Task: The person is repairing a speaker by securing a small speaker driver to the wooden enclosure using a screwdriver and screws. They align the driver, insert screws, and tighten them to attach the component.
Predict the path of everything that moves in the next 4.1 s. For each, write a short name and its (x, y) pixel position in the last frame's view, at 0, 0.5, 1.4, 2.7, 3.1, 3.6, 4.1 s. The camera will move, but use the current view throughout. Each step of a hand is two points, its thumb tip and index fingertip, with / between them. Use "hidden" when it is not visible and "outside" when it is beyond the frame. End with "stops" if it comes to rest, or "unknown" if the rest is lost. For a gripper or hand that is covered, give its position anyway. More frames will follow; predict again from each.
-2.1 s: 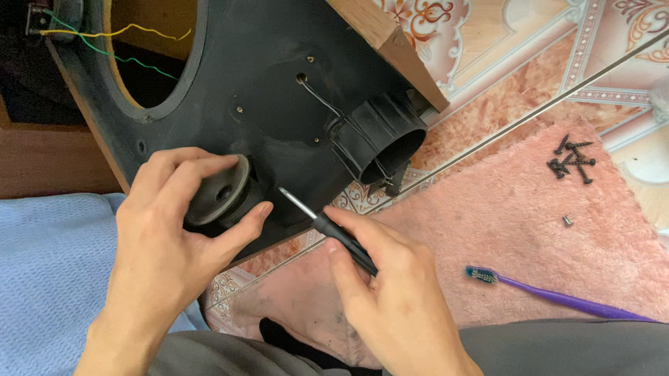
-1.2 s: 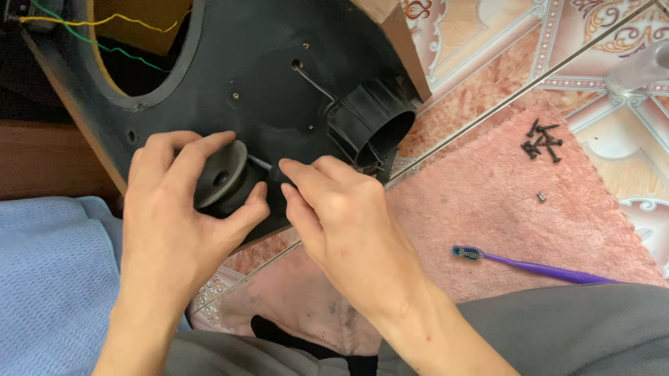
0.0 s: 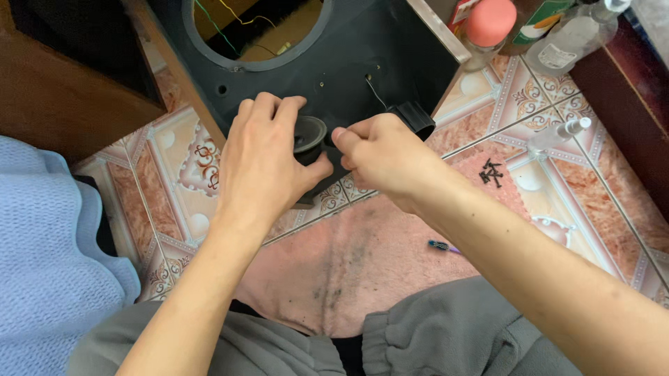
black-handled screwdriver: hidden hidden hidden (340, 148) (352, 150) (365, 152) (374, 151)
left hand: (325, 157)/(299, 107) (324, 167)/(302, 103) (326, 167)/(299, 104) (322, 162)/(295, 103) (323, 166)/(300, 101) (340, 155)/(319, 96) (336, 160)/(319, 99)
right hand: (335, 136)/(360, 160) (348, 164)/(346, 157) (338, 160)/(344, 156) (336, 156)/(343, 149) (355, 151)/(358, 164) (360, 144)/(375, 146) (377, 152)/(380, 151)

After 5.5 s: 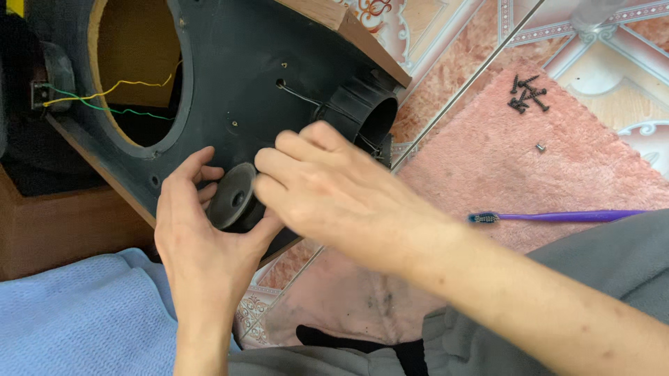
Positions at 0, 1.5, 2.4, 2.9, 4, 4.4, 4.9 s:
small round speaker driver: (236, 197) (230, 201) (229, 200) (231, 203) (238, 201) (232, 204) (251, 195)
left hand: (275, 209)/(212, 156) (257, 279)/(147, 233) (255, 278)/(140, 230) (259, 276)/(137, 231) (259, 278)/(140, 230) (244, 297)/(134, 236) (113, 302)/(91, 265)
right hand: (298, 194)/(297, 212) (226, 222)/(232, 197) (224, 225)/(235, 204) (235, 229)/(241, 205) (242, 228)/(245, 203) (230, 234)/(238, 204) (255, 226)/(253, 197)

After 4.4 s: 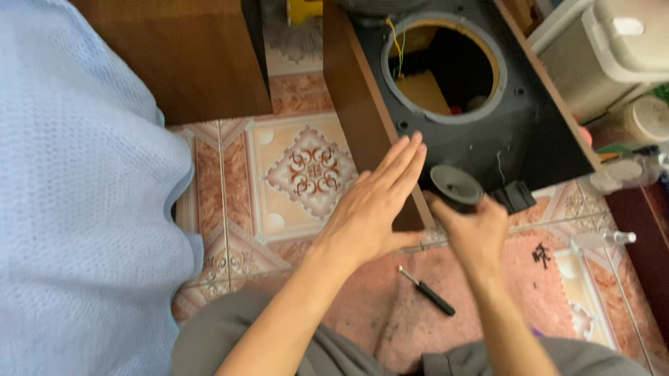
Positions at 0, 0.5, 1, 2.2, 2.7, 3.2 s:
small round speaker driver: (456, 187) (454, 191) (464, 198) (453, 196) stops
left hand: (426, 247)/(425, 152) (399, 177)/(385, 139) (455, 283)/(440, 270) (442, 210)/(454, 205) (444, 215)/(447, 213) (455, 220)/(455, 226)
right hand: (430, 200)/(441, 188) (429, 209)/(444, 192) (438, 211)/(450, 206) (439, 217)/(448, 206) (426, 204)/(437, 202) (439, 218)/(446, 206)

